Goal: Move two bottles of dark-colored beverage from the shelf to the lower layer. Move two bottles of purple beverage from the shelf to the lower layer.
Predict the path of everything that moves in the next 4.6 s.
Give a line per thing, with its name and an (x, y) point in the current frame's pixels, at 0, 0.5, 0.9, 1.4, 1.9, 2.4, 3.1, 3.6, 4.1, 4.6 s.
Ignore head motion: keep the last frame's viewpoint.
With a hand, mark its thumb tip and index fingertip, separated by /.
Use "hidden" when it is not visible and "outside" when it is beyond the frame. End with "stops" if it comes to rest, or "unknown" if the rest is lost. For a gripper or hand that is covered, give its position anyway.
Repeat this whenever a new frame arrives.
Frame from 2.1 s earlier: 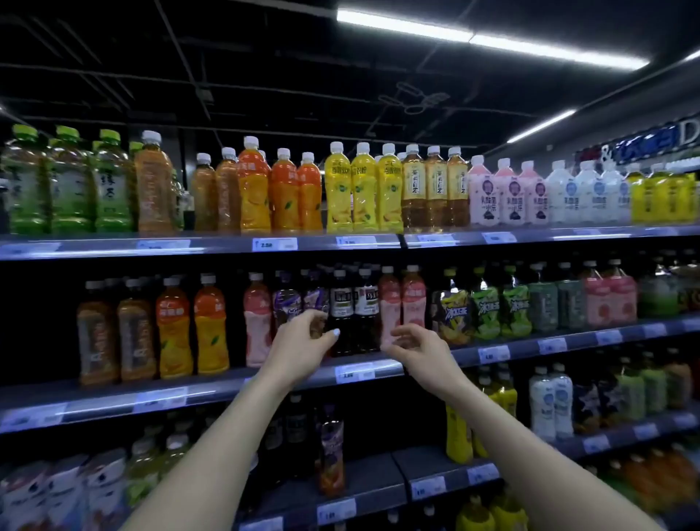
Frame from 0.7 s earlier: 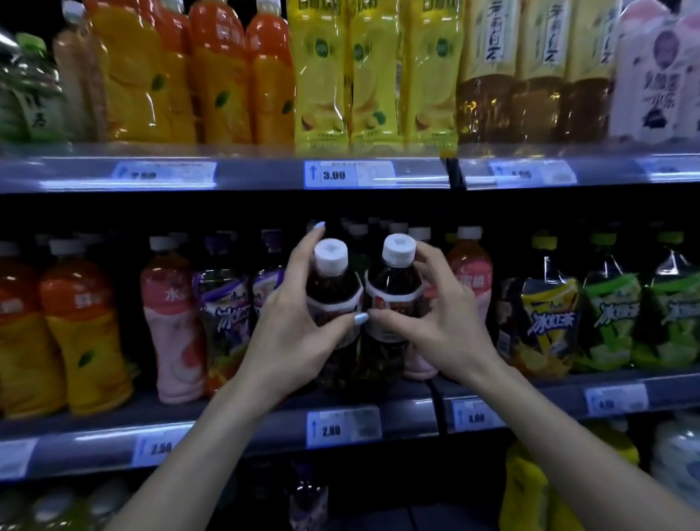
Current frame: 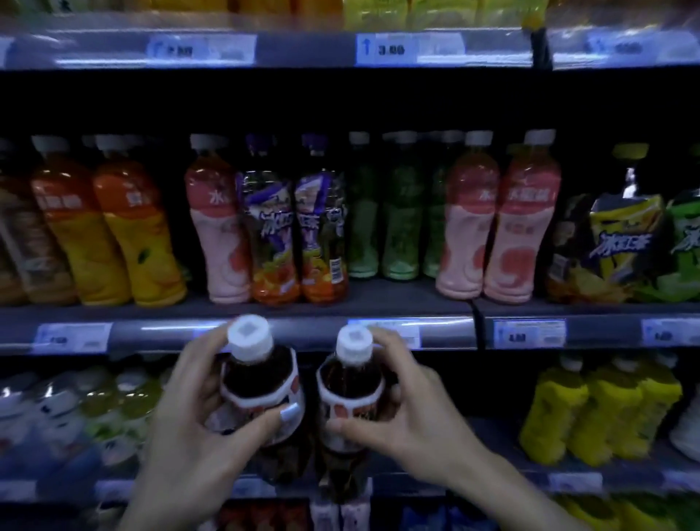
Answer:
dark drink bottle with white cap: (267, 402) (244, 425) (257, 417) (262, 413) (263, 397) stops
dark drink bottle with white cap: (349, 411) (295, 423) (295, 414) (300, 411) (301, 401) stops
purple-capped iced tea bottle: (268, 224) (268, 224) (268, 224) (268, 224) (268, 224) (268, 224) (275, 228) (291, 183) (408, 390) (405, 425)
purple-capped iced tea bottle: (320, 222) (320, 222) (320, 222) (320, 222) (320, 222) (320, 222) (326, 224) (366, 186) (485, 388) (455, 416)
left hand: (290, 410)/(243, 324) (261, 418)/(253, 379) (258, 413)/(253, 378) (250, 393)/(259, 365) (254, 414)/(256, 381) (272, 181)/(224, 113) (293, 206)/(260, 154) (323, 179)/(277, 78) (442, 390)/(410, 298) (427, 429)/(410, 378)
right hand: (328, 424)/(346, 338) (282, 429)/(287, 374) (290, 415)/(299, 387) (297, 383)/(297, 365) (291, 398)/(297, 370) (294, 212)/(334, 167) (308, 202)/(341, 181) (354, 181)/(393, 117) (484, 378)/(495, 298) (444, 420)/(458, 373)

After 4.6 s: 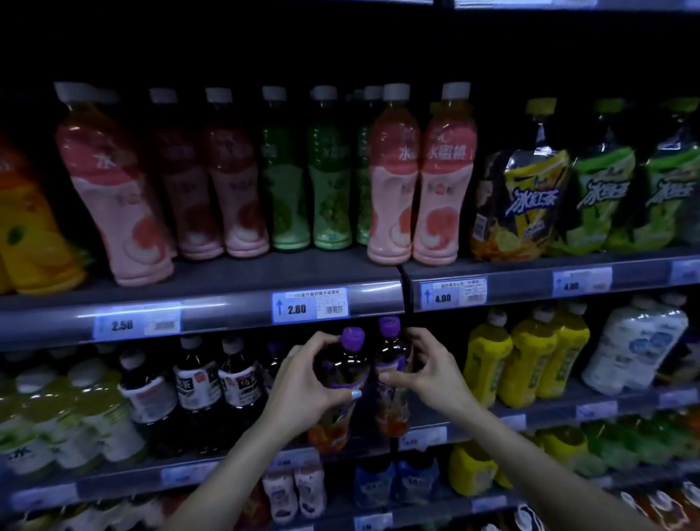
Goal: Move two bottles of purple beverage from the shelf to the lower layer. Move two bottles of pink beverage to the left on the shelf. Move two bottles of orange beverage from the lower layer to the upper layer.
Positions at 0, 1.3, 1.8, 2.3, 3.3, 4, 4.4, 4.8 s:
purple-capped iced tea bottle: (340, 392) (324, 369) (324, 369) (324, 369) (324, 369) hidden hidden hidden
purple-capped iced tea bottle: (392, 378) (368, 363) (368, 363) (368, 363) (368, 363) hidden hidden hidden
pink peach drink bottle: (393, 178) (393, 178) (393, 186) (388, 189) (195, 201) (195, 180) stops
pink peach drink bottle: (445, 177) (445, 177) (443, 186) (438, 192) (266, 200) (254, 190) (257, 179) (257, 179)
left hand: (360, 394)/(344, 346) (349, 379)/(366, 329) (417, 183)/(369, 153) (407, 207)/(384, 201) (207, 219)/(196, 207) (57, 235)/(42, 218) outside outside
right hand: (381, 383)/(394, 337) (394, 369)/(389, 343) (427, 177)/(469, 136) (426, 203)/(445, 193) (241, 213)/(260, 205) (173, 218)/(216, 175) outside/(15, 188) outside/(15, 198)

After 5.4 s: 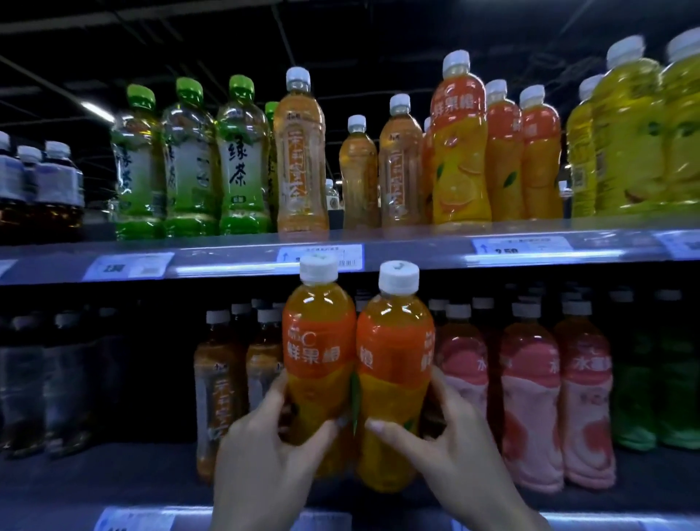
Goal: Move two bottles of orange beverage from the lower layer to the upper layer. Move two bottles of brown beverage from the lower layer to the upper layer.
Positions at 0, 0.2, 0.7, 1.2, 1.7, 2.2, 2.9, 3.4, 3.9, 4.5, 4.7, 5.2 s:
orange juice bottle: (319, 367) (319, 293) (515, 83) (529, 135) (514, 144) stops
orange juice bottle: (393, 378) (406, 317) (604, 104) (590, 125) (568, 141) (560, 150) (565, 139) stops
brown honey tea bottle: (219, 396) (219, 396) (219, 396) (219, 396) (219, 396) (219, 396) (219, 396) (219, 396) (219, 396) (216, 396) (203, 392) (309, 153)
brown honey tea bottle: (267, 367) (267, 367) (267, 367) (267, 367) (267, 367) (267, 367) (267, 367) (267, 367) (267, 367) (269, 396) (271, 393) (393, 168)
left hand: (349, 414)/(312, 369) (358, 366)/(334, 306) (563, 117)/(520, 111) (562, 144)/(527, 157) (544, 163)/(500, 156) (546, 167)/(485, 127) (555, 173)/(507, 116) (448, 233)/(438, 190) (211, 406)/(173, 375) (240, 397)/(214, 352) (231, 408)/(185, 327) (343, 145)/(320, 113)
right hand: (367, 426)/(383, 359) (384, 371)/(392, 305) (579, 130)/(585, 114) (565, 135)/(605, 110) (550, 139)/(604, 105) (544, 155)/(582, 117) (560, 172)/(588, 114) (493, 219)/(497, 196) (268, 413)/(296, 365) (242, 402)/(283, 363) (243, 402)/(283, 343) (365, 157)/(386, 129)

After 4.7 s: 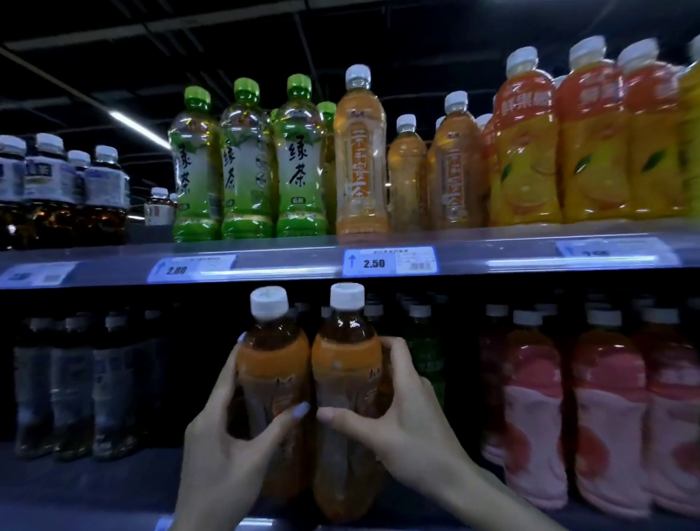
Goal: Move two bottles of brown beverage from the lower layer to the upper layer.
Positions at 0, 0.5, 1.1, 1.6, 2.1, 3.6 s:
brown honey tea bottle: (273, 400) (406, 149) (423, 107) (415, 144) (411, 161) (412, 157)
brown honey tea bottle: (347, 403) (492, 164) (490, 111) (474, 133) (467, 146) (471, 148)
left hand: (305, 418)/(253, 332) (452, 137)/(418, 106) (462, 85)/(406, 47) (443, 120)/(399, 76) (434, 143)/(388, 88) (427, 185)/(401, 130)
right hand: (321, 412)/(356, 350) (470, 151)/(480, 123) (471, 87)/(487, 80) (454, 109)/(498, 79) (448, 134)/(495, 75) (453, 154)/(492, 97)

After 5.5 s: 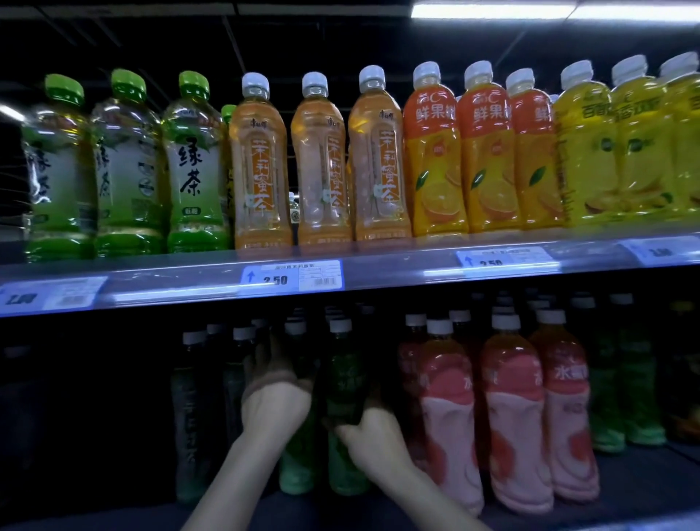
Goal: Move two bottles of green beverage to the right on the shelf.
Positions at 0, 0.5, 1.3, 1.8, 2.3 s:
green drink bottle with white cap: (299, 411) (440, 404) outside (682, 390) (691, 396)
green drink bottle with white cap: (346, 407) (477, 403) outside (695, 385) (690, 386)

